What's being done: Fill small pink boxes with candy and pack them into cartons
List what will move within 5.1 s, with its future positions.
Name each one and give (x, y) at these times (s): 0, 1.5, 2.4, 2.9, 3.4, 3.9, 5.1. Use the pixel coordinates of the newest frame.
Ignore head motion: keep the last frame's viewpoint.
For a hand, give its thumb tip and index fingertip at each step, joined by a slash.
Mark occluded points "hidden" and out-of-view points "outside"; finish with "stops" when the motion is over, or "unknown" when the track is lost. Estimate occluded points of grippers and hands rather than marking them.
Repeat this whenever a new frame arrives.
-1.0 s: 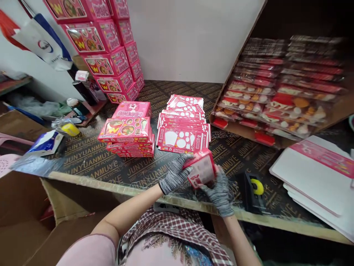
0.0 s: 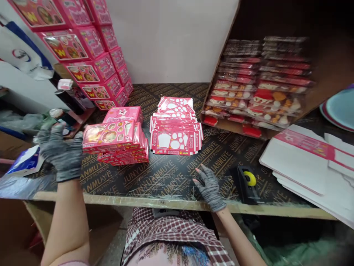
small pink candy box: (173, 142) (179, 156) (176, 155) (184, 145) (188, 156) (189, 159) (202, 168)
clear candy tray: hidden hidden (225, 109) (226, 153) hidden hidden (205, 156)
left hand: (85, 132)/(70, 123) (188, 174)/(190, 148) (189, 167)/(188, 146) (195, 161)/(192, 135) (187, 170)/(204, 159) (190, 176)/(206, 159) (188, 171)/(191, 161)
right hand: (195, 177)/(195, 169) (199, 150)/(200, 148) (210, 110)/(209, 106) (242, 150)/(246, 147) unknown

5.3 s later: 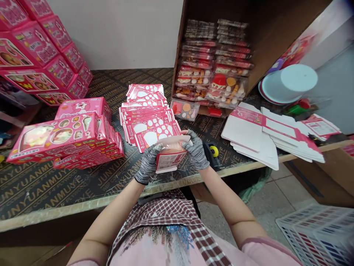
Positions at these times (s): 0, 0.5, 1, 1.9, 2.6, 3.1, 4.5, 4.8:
small pink candy box: (170, 154) (168, 157) (165, 158) (181, 153) (182, 153) (182, 153) (174, 159) (175, 163)
left hand: (159, 146)/(165, 145) (157, 146)/(157, 143) (157, 152)/(156, 150) (174, 148)/(182, 144) (175, 149)/(181, 144) (176, 154)/(183, 149) (163, 147)/(164, 143) (168, 160)/(165, 156)
right hand: (180, 142)/(181, 135) (185, 144)/(179, 142) (177, 148)/(175, 148) (221, 162)/(222, 163) (225, 166)/(220, 165) (193, 154)/(181, 156) (185, 144)/(180, 139) (193, 148)/(186, 151)

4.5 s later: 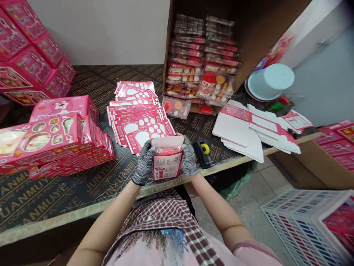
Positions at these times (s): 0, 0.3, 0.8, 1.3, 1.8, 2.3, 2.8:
small pink candy box: (167, 160) (168, 164) (169, 164) (176, 154) (179, 155) stops
left hand: (155, 148)/(156, 143) (161, 162)/(158, 158) (158, 161)/(160, 160) (164, 155)/(175, 146) (169, 156)/(178, 150) (169, 154)/(177, 148) (171, 155)/(179, 147)
right hand: (177, 143)/(172, 138) (186, 148)/(179, 151) (178, 149)/(177, 151) (215, 155)/(215, 156) (213, 158)/(213, 160) (212, 165)/(213, 169) (201, 161)/(190, 157)

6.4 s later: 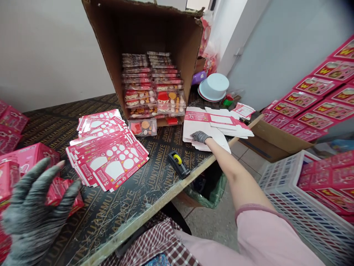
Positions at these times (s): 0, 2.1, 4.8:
pink and white carton: (207, 124) (208, 155) (132, 141)
left hand: (75, 181)/(57, 162) (180, 189)/(177, 188) outside
right hand: (189, 134)/(191, 130) (249, 142)/(235, 142) (202, 106)/(188, 79)

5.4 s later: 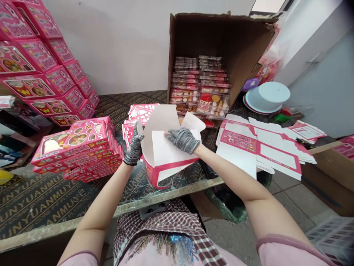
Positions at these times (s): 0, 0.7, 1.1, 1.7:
pink and white carton: (171, 148) (172, 155) (171, 156) (172, 162)
left hand: (145, 133)/(147, 123) (162, 151)/(149, 130) (158, 150)/(150, 134) (155, 146)/(157, 149)
right hand: (166, 135)/(168, 135) (192, 130)/(186, 125) (177, 144)/(184, 129) (180, 137)/(179, 139)

